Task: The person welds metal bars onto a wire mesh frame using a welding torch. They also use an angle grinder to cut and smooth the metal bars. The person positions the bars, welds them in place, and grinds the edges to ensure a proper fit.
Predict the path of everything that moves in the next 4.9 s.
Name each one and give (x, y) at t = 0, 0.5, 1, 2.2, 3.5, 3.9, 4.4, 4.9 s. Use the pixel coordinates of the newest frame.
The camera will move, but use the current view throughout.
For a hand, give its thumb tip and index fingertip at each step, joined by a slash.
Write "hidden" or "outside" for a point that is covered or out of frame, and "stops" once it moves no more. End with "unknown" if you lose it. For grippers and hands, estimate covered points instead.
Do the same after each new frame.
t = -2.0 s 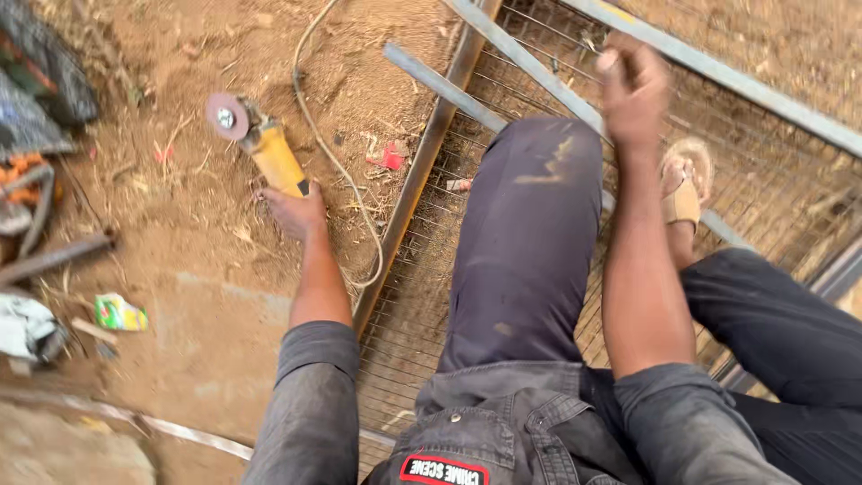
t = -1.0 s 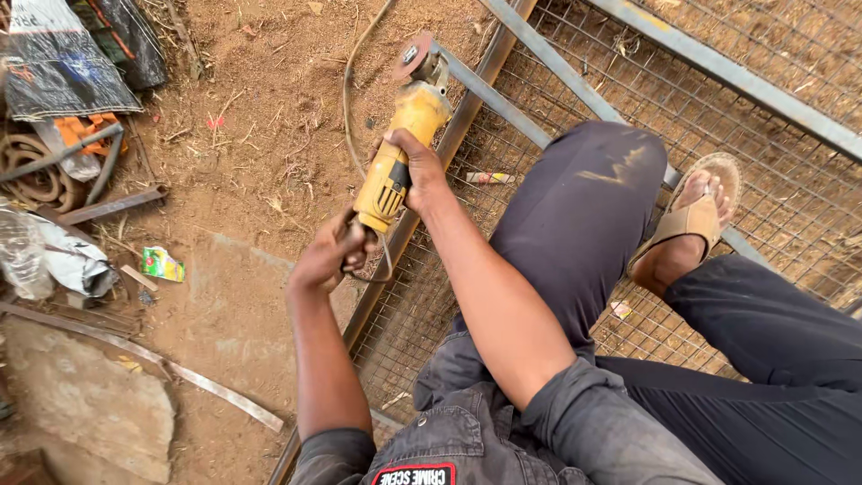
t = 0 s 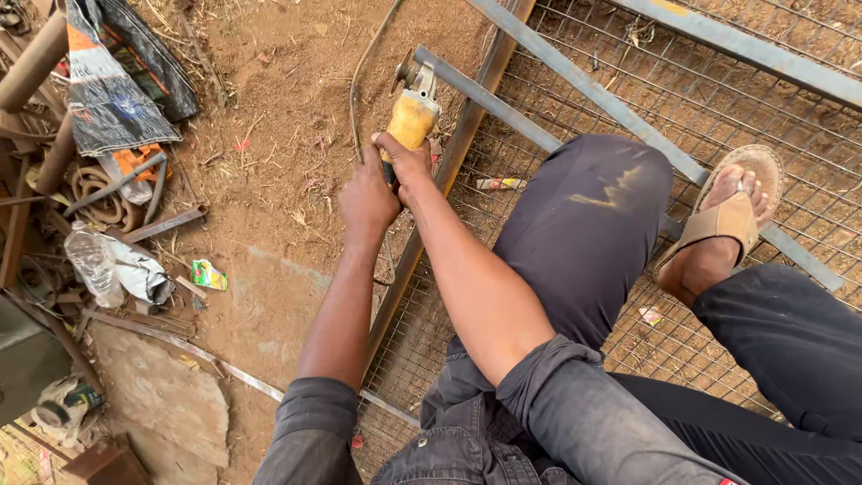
yellow angle grinder: (408, 124) (404, 124) (406, 125) (418, 104) (411, 122) (410, 118) (409, 132) (407, 115)
right hand: (378, 137)/(401, 129) (373, 139)/(398, 135) (373, 140)/(398, 137) (383, 113)/(409, 115) (379, 137)/(408, 133) (379, 132)/(410, 130) (378, 140)/(405, 138) (377, 130)/(407, 130)

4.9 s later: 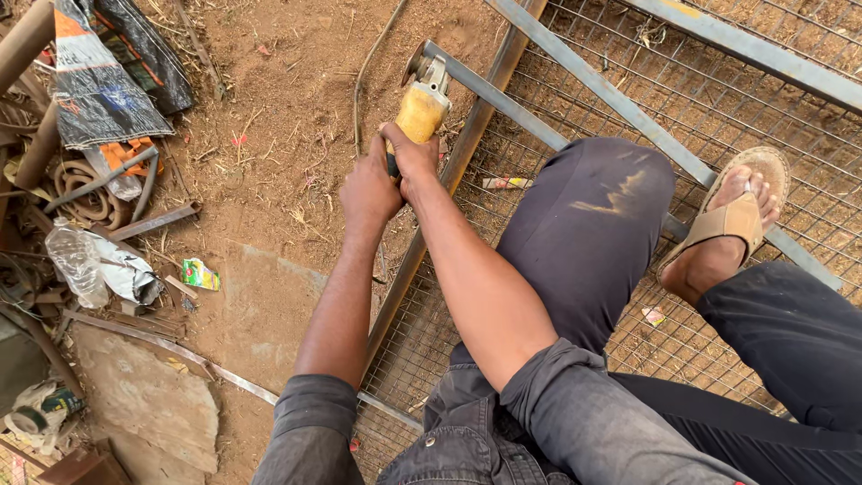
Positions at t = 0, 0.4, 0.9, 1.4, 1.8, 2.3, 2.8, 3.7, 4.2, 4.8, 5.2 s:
right hand: (386, 129)/(415, 130) (385, 124)/(412, 123) (390, 121)/(421, 119) (391, 120)/(425, 118) (391, 124)/(425, 120) (390, 121)/(428, 118) (387, 128)/(420, 126) (388, 124)/(428, 122) (391, 120)/(426, 115) (379, 137)/(419, 136) (386, 130)/(420, 127)

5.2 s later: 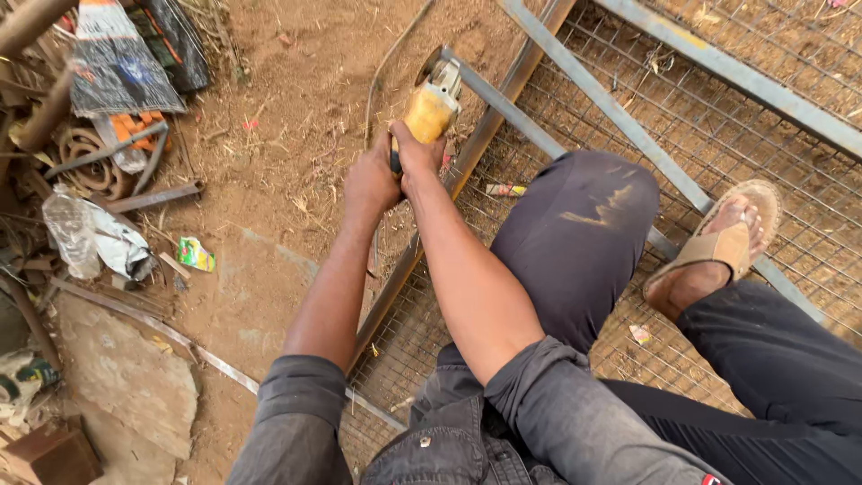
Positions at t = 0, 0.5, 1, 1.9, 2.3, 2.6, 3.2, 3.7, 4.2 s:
yellow angle grinder: (428, 116) (432, 97) (433, 108) (424, 115) (425, 114) (424, 116) (414, 133) (421, 126) (424, 122)
left hand: (402, 173)/(387, 137) (413, 164)/(393, 121) (410, 172)/(391, 129) (404, 183)/(386, 148) (406, 185)/(387, 148) (402, 184)/(385, 141) (398, 194)/(377, 149) (392, 182)/(379, 156) (399, 185)/(383, 147)
right hand: (395, 127)/(428, 127) (400, 106)/(437, 111) (399, 116)/(442, 117) (392, 125)/(435, 126) (393, 127)/(437, 127) (391, 128)/(437, 127) (383, 146)/(429, 145) (389, 135)/(419, 137) (391, 129)/(418, 128)

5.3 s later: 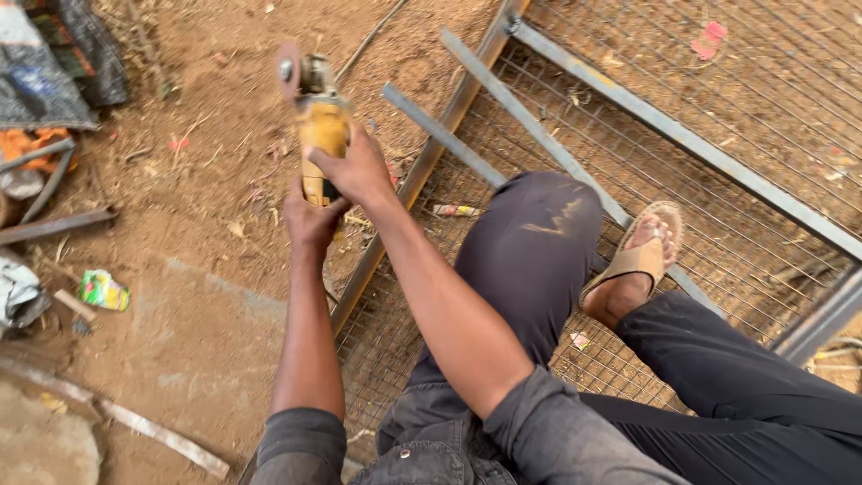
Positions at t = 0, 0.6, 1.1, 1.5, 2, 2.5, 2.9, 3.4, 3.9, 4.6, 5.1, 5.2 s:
yellow angle grinder: (321, 135) (322, 165) (303, 168) (310, 170) (310, 170) (310, 170) (310, 170) (310, 170) (310, 170) hidden hidden hidden
flat grey steel bar: (497, 181) (497, 181) (497, 181) (497, 181) (554, 228) (471, 359) outside outside outside outside outside outside
welding electrode holder with cable: hidden (828, 423) (828, 423) (828, 423) (796, 402) outside outside outside outside outside outside outside
left hand: (352, 200)/(325, 183) (351, 198)/(307, 191) (347, 194)/(305, 193) (457, 223)/(443, 188) (523, 233)/(527, 216) (453, 361)/(437, 329) outside outside outside outside outside outside
right hand: (307, 150)/(336, 112) (650, 186)/(672, 165) (689, 176)/(725, 158) (806, 344)/(834, 348) (757, 418)/(778, 419) outside outside outside outside outside outside outside

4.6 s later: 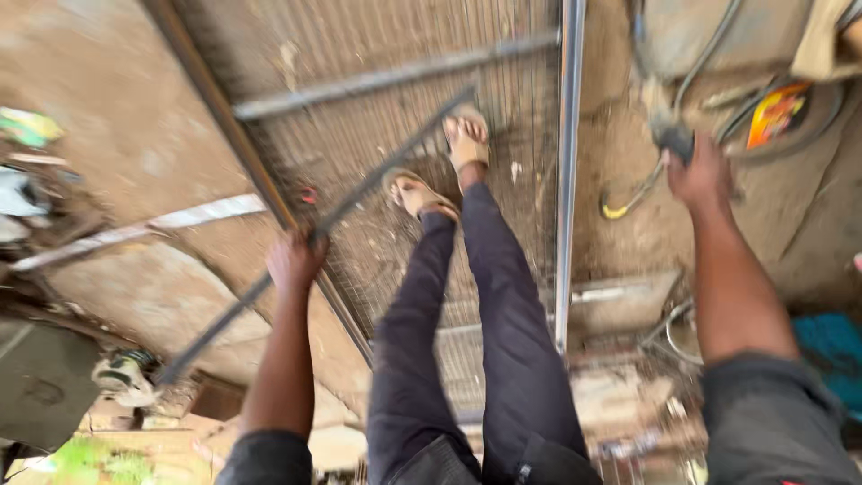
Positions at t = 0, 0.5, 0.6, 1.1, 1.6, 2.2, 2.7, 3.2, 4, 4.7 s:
flat grey steel bar: (322, 229) (394, 108) (399, 101) (420, 82) (415, 77) (403, 72) (387, 86) (381, 85) (424, 74) (429, 71)
welding electrode holder with cable: (669, 132) (655, 69) (659, 62) (657, 70) (657, 70) (657, 70) (657, 70) (657, 70) (657, 70) hidden
left hand: (326, 238)/(311, 232) (384, 117)/(381, 112) (388, 111)/(384, 103) (390, 93)/(386, 83) (385, 92)/(382, 76) (386, 87)/(380, 70) (382, 91)/(379, 74) (372, 94)/(372, 75) (435, 77)/(434, 64) (425, 73)/(428, 65)
right hand: (666, 157)/(694, 138) (651, 93)/(673, 72) (653, 88)/(675, 67) (466, 85)/(468, 56) (454, 65)/(450, 57) (454, 65)/(451, 54) (454, 76)/(446, 63) (450, 76)/(452, 65) (528, 60)/(536, 48) (546, 61)/(564, 37)

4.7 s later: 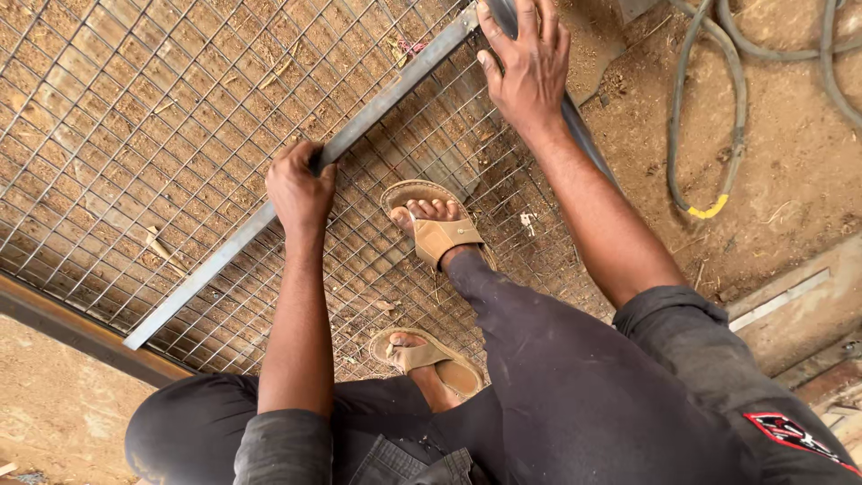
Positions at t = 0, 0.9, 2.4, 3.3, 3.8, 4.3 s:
flat grey steel bar: (315, 162) (317, 162) (314, 167) (315, 161) (308, 170) (266, 201)
welding electrode holder with cable: hidden hidden (537, 95) (543, 91) (665, 20) hidden
left hand: (325, 164)/(322, 153) (338, 159)/(320, 147) (333, 160)/(325, 157) (335, 163)/(320, 152) (326, 158)/(323, 152) (315, 183)/(281, 163)
right hand: (484, 57)/(487, 8) (607, 23)/outside (489, 131)/(524, 88) (492, 124)/(526, 80) (651, 44)/(691, 5) unknown

